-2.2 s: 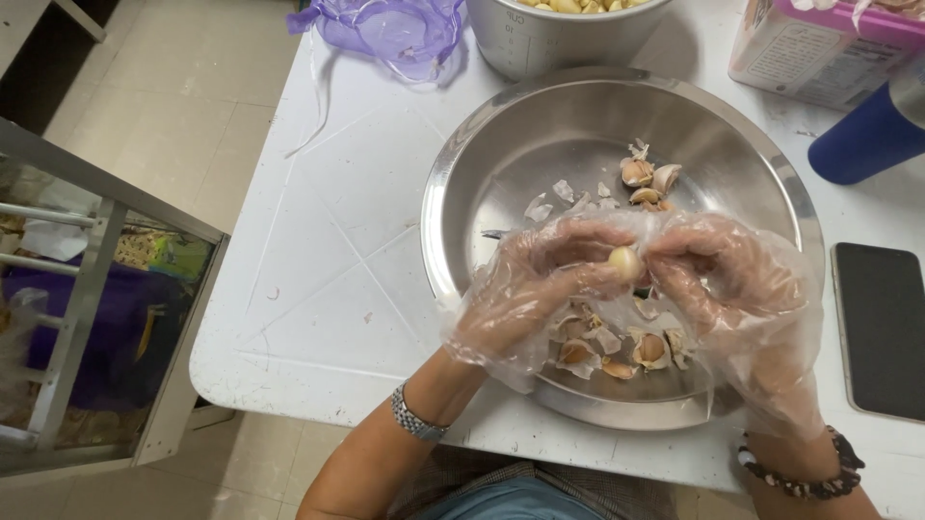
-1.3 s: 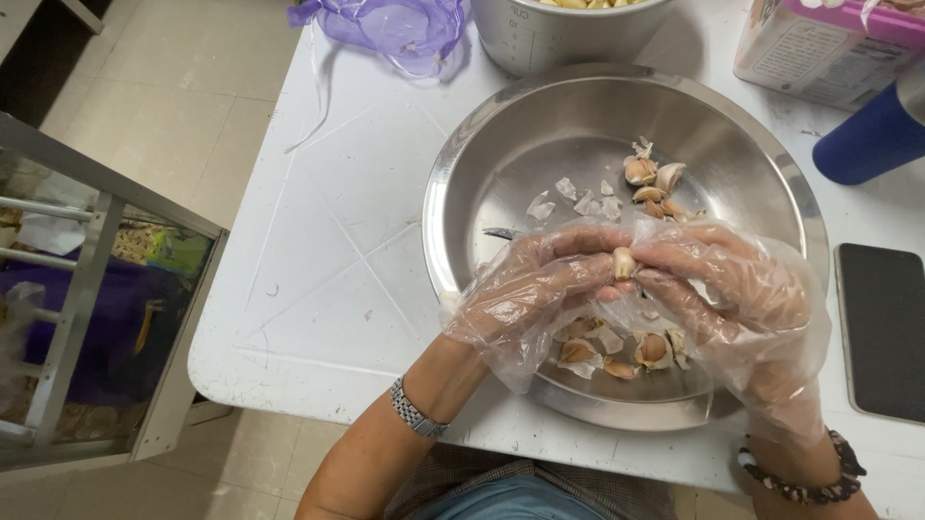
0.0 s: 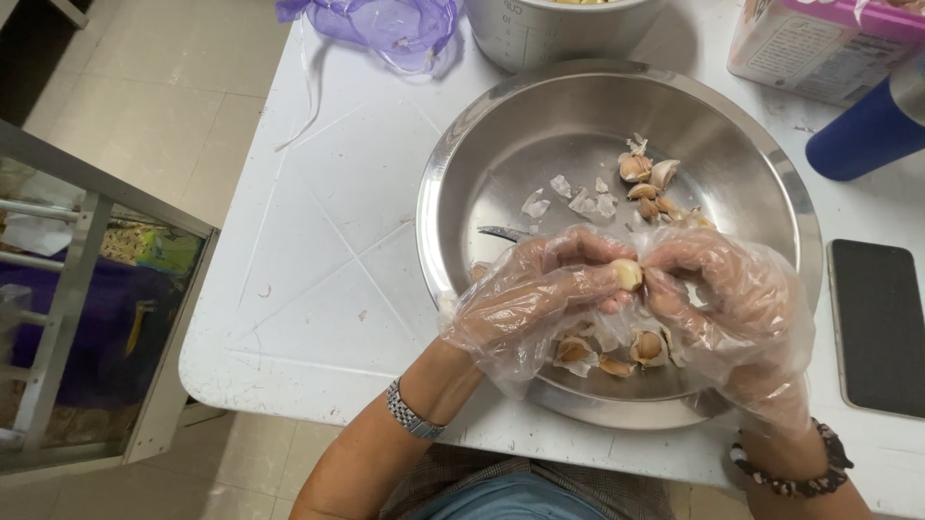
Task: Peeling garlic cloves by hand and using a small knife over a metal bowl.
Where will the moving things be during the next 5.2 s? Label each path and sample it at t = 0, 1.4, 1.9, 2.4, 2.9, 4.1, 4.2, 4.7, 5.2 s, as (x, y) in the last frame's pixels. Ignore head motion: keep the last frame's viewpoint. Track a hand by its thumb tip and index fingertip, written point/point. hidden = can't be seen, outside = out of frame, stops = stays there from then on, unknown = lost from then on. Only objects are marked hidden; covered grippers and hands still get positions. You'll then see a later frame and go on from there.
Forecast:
pale peeled garlic clove: (626, 273) (607, 251) (610, 251) (616, 265) (610, 261) (617, 270) (617, 271) (620, 269) (627, 277)
left hand: (619, 279)/(624, 265) (608, 255)/(623, 239) (609, 257)/(619, 249) (616, 270)/(631, 254) (616, 265)/(622, 253) (625, 275)/(627, 273) (627, 276)/(631, 269) (628, 284)/(641, 264) (624, 285)/(644, 252)
right hand: (649, 273)/(650, 266) (661, 260)/(631, 250) (642, 273)/(628, 247) (646, 269)/(635, 265) (642, 281)/(630, 258) (648, 272)/(635, 263) (646, 274)/(638, 266) (651, 272)/(649, 263) (679, 264)/(686, 254)

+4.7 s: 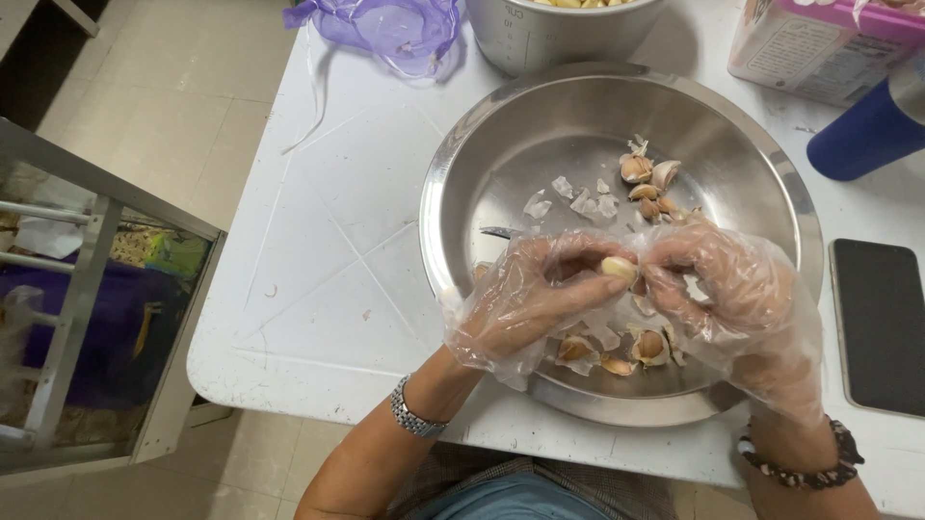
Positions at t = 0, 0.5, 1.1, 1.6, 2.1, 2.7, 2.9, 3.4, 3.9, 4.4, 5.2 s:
pale peeled garlic clove: (619, 269) (625, 275) (572, 229) hidden hidden hidden hidden hidden hidden hidden hidden
garlic clove with papery skin: hidden hidden (585, 288) (585, 288) (585, 288) (600, 237) (607, 213) (586, 202) (596, 207) (605, 211) (605, 207)
left hand: (626, 282)/(639, 263) (623, 283)/(642, 251) (586, 222)/(600, 215) (529, 48)/(529, 61) (588, 111)/(590, 119) (574, 238)/(588, 247) (606, 203)/(620, 191) (593, 202)/(594, 169) (608, 203)/(603, 193) (600, 220)/(613, 204) (622, 215)/(614, 196)
right hand: (649, 272)/(647, 262) (677, 263)/(684, 253) (677, 269)/(622, 261) (659, 271)/(640, 271) (677, 264)/(640, 271) (657, 278)/(661, 276) (651, 278)/(648, 286) (606, 239)/(604, 166) (591, 186)/(587, 241) (601, 179)/(593, 213) (624, 178)/(593, 179)

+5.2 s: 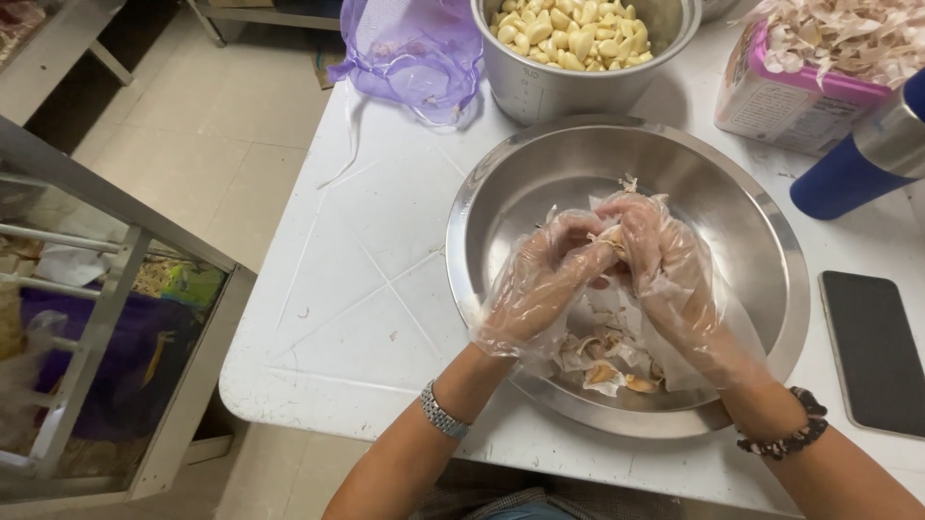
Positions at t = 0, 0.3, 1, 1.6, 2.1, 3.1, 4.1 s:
garlic clove with papery skin: (608, 238) (608, 238) (607, 238) (611, 232) (619, 241) (634, 258) (633, 274)
left hand: (623, 246)/(615, 231) (609, 255)/(609, 231) (623, 255)/(622, 212) (607, 254)/(613, 227) (590, 289)/(618, 233) (605, 266)/(621, 224) (618, 280)/(648, 249)
right hand: (623, 216)/(596, 217) (603, 212)/(580, 207) (619, 227)/(595, 212) (608, 243)/(603, 219) (608, 269)/(586, 247) (640, 239)/(641, 277) (644, 240)/(660, 304)

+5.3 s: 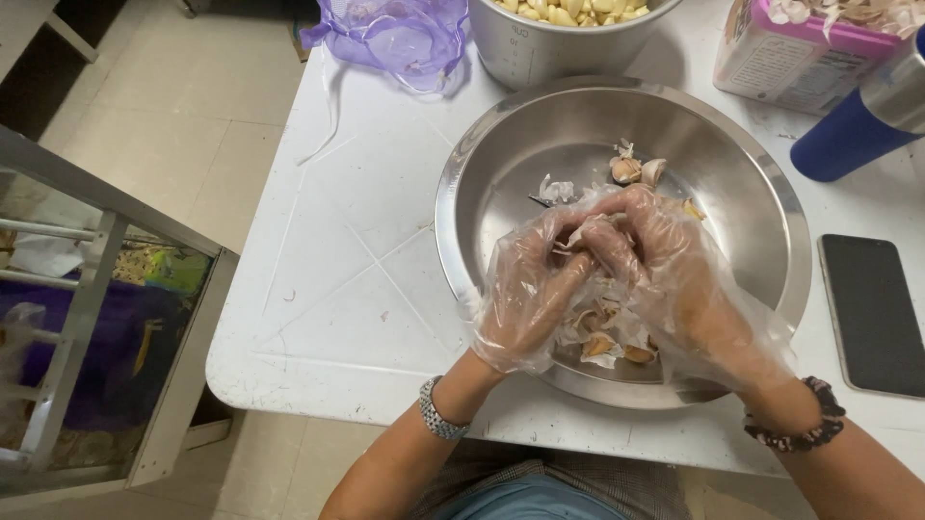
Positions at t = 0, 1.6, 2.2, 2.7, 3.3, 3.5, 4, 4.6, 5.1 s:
garlic clove with papery skin: (581, 235) hidden hidden (593, 206) (596, 206) (595, 201) (606, 201) (604, 225) (603, 216)
small green-handled knife: (541, 201) (541, 201) (577, 212) (634, 144) (600, 214) (602, 210) (603, 207) (616, 215) (612, 209)
left hand: (598, 250)/(602, 213) (547, 264)/(520, 268) (550, 227)/(549, 220) (597, 210)/(613, 192) (591, 206)/(616, 211) (595, 212)/(611, 224) (609, 209)/(604, 244) (588, 213)/(613, 221) (604, 227)/(611, 200)
right hand: (591, 233)/(572, 226) (657, 275)/(638, 259) (613, 246)/(615, 235) (673, 180)/(650, 183) (634, 255)/(610, 188) (634, 248)/(606, 189) (631, 247)/(609, 202) (647, 245)/(614, 219) (643, 237)/(609, 218)

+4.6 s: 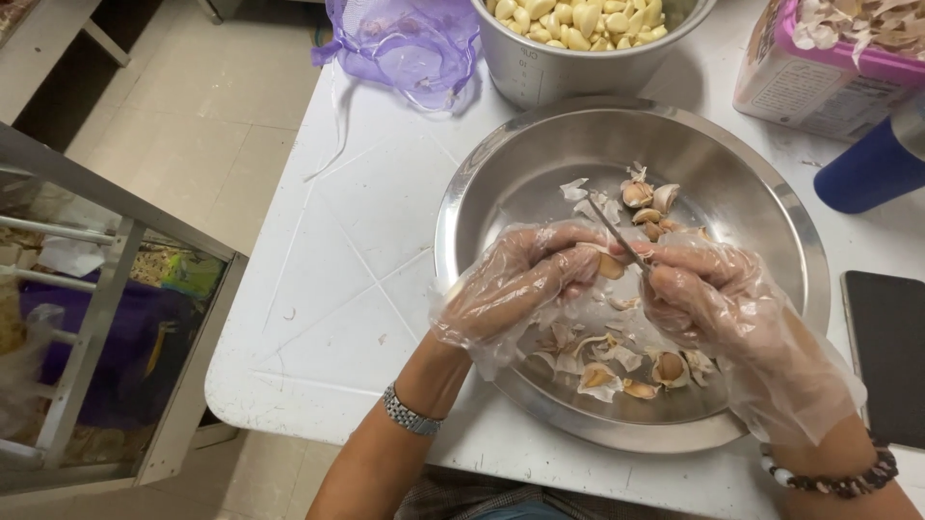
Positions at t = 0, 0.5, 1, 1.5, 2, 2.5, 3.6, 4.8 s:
garlic clove with papery skin: (608, 264) (608, 254) (633, 252) (612, 246) (607, 264) (594, 240) (583, 240) (605, 242)
small green-handled knife: (626, 246) (623, 239) (629, 213) (622, 235) (660, 198) (642, 216) (585, 250) (620, 221)
left hand: (592, 253)/(619, 259) (609, 266)/(618, 237) (616, 267)/(636, 229) (617, 259)/(619, 255) (616, 272)/(616, 259) (589, 239)/(609, 229) (571, 234)/(599, 241) (599, 243)/(617, 236)
right hand: (657, 281)/(623, 251) (651, 274)/(617, 250) (659, 263)/(630, 237) (646, 271)/(622, 255) (672, 232)/(641, 215) (675, 266)/(641, 218) (632, 309)/(599, 239) (659, 273)/(630, 228)

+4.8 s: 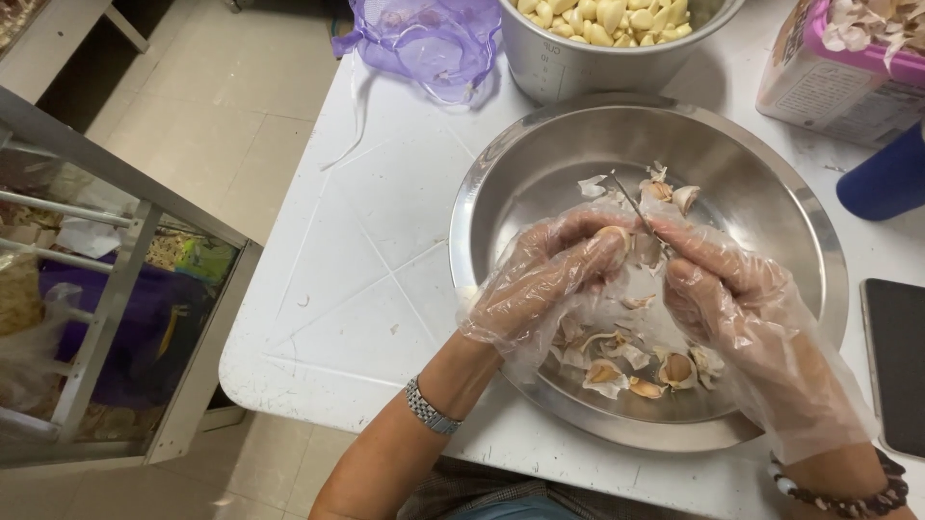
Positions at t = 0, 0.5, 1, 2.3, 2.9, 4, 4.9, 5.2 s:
garlic clove with papery skin: (624, 240) (626, 259) (636, 258) (649, 268) (631, 271) (627, 258) (633, 268) (628, 255)
small green-handled knife: (642, 218) (676, 199) (551, 215) stops
left hand: (619, 240)/(637, 234) (625, 272)/(649, 252) (629, 273)/(650, 244) (632, 278)/(665, 250) (644, 277)/(659, 259) (630, 269)/(644, 237) (632, 275)/(648, 243) (630, 270)/(646, 235)
right hand: (677, 272)/(649, 227) (702, 254)/(678, 205) (668, 283)/(643, 258) (674, 278)/(668, 283) (671, 275)/(661, 279) (647, 290)/(644, 264) (644, 296)/(644, 272) (651, 287)/(643, 260)

